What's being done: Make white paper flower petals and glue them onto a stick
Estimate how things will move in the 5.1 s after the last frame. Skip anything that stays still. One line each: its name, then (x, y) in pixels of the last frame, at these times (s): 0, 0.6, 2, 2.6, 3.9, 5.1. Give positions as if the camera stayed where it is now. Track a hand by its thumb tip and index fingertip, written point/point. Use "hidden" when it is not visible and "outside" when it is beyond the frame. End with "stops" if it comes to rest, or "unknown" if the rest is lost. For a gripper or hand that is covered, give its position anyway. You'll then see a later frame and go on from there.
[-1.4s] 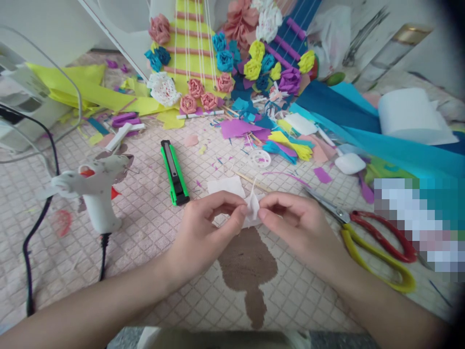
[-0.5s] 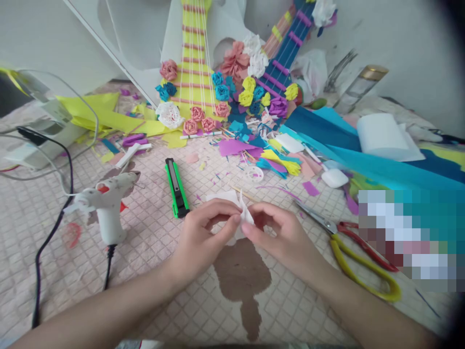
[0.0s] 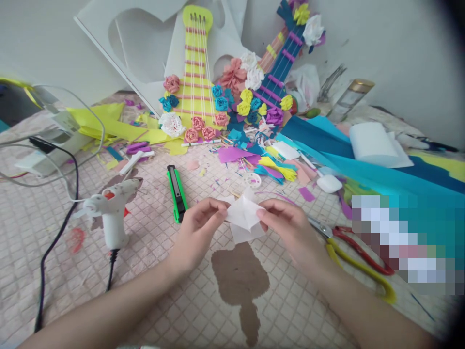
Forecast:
white paper square: (241, 212) (238, 218) (228, 208) (226, 194) (220, 187) (220, 187)
white paper square: (248, 211) (246, 216) (265, 201) (295, 184) (249, 185) (249, 185)
left hand: (229, 209)/(230, 216) (241, 219)/(243, 220) (221, 209)/(218, 214) (225, 192)/(221, 198) (207, 190)/(213, 184) (211, 198)/(220, 198)
right hand: (257, 211)/(257, 219) (251, 219)/(250, 224) (281, 196)/(280, 202) (308, 180)/(308, 178) (280, 168)/(282, 171) (286, 147)/(288, 148)

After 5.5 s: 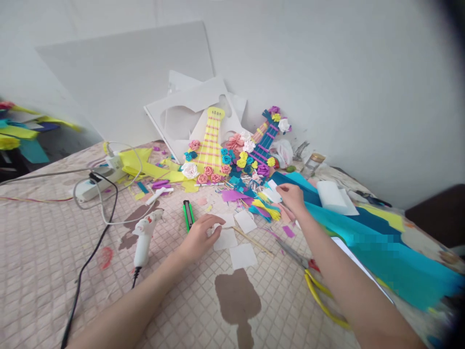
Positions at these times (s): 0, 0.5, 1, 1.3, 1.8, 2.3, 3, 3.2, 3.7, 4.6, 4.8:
creased white paper square: (274, 187) (241, 226) (249, 233) (245, 235) (245, 236) (246, 238) (240, 232) (240, 232) (245, 239) stops
left hand: (220, 227)/(226, 226) (242, 225)/(241, 231) (242, 242)/(246, 237) (240, 242)/(245, 239) (241, 246)/(250, 239) (242, 248)/(251, 237) (239, 241)/(242, 245) (237, 238)/(240, 243) (243, 253)/(248, 244) stops
right hand: (273, 187)/(274, 190) (247, 224)/(244, 228) (248, 235)/(247, 238) (246, 243)/(246, 242) (247, 250)/(249, 247) (247, 251)/(250, 248) (251, 243)/(248, 242) (251, 238)/(249, 240) (246, 245)/(246, 252) stops

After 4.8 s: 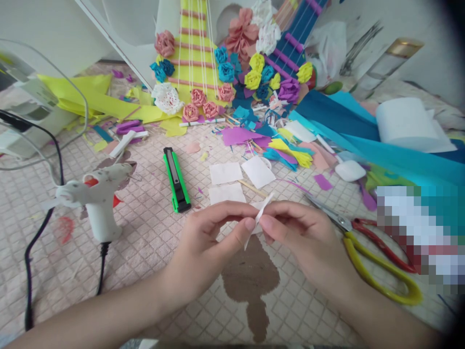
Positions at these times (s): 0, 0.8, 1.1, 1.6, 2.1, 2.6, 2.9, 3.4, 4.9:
creased white paper square: (259, 217) (253, 208) (253, 203) (263, 216) (260, 218) (260, 218) (262, 213) (259, 217) (259, 218)
left hand: (253, 225)/(264, 219) (245, 210)/(247, 209) (234, 201)/(234, 195) (254, 233)/(265, 219) (252, 221)/(263, 215) (251, 219)/(261, 216) (261, 230)/(261, 220) (254, 224)/(258, 221) (253, 228)/(261, 227)
right hand: (260, 219)/(259, 223) (263, 212)/(263, 193) (258, 216)/(257, 221) (256, 221)/(258, 230) (257, 224)/(257, 225) (255, 224)/(257, 225) (256, 222)/(258, 227) (256, 221)/(262, 235) (258, 222)/(265, 239)

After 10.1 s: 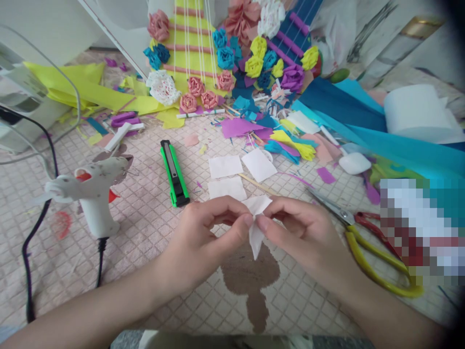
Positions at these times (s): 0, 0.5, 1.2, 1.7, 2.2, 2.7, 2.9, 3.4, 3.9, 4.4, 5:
creased white paper square: (256, 220) (255, 220) (261, 219) (256, 226) (252, 226) (257, 222) (258, 223) (257, 222) (257, 223) (257, 212) (255, 208)
left hand: (252, 220)/(256, 227) (253, 221)/(259, 226) (254, 223)/(259, 226) (258, 216)/(251, 188) (252, 213)/(248, 202) (257, 222)/(262, 220) (255, 222)/(261, 220) (255, 223)/(261, 219) (254, 222)/(261, 219) (263, 232)/(260, 217) (249, 219)/(249, 209)
right hand: (259, 220)/(262, 234) (258, 220)/(265, 234) (263, 213)/(266, 227) (264, 221)/(265, 231) (261, 220)/(264, 233) (260, 220)/(265, 232) (261, 219)/(263, 229) (258, 224)/(263, 230) (259, 222)/(261, 229) (262, 220)/(268, 218) (255, 221)/(266, 218)

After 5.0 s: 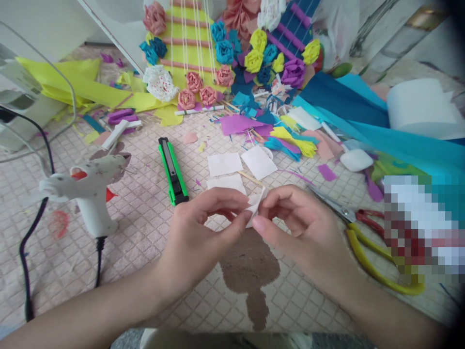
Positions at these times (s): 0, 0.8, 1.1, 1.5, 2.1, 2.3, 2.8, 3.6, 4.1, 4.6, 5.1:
creased white paper square: (255, 207) (256, 206) (257, 215) (258, 218) (259, 219) (258, 219) (257, 213) (253, 204) (250, 199) (250, 202) (247, 205)
left hand: (249, 217)/(249, 207) (249, 219)/(249, 210) (254, 219)/(254, 211) (257, 220)/(255, 209) (256, 218)/(255, 210) (257, 221)/(257, 212) (257, 222)/(255, 209) (250, 221)/(256, 224) (247, 218)/(253, 221) (240, 216)/(247, 218) (238, 211)/(242, 214)
right hand: (255, 219)/(266, 216) (259, 217)/(266, 216) (262, 217)/(268, 217) (262, 218)/(269, 215) (261, 217)/(267, 212) (259, 219)/(267, 213) (261, 221)/(265, 216) (255, 225)/(257, 205) (263, 216)/(256, 212) (266, 211)/(257, 210) (258, 212)/(251, 209)

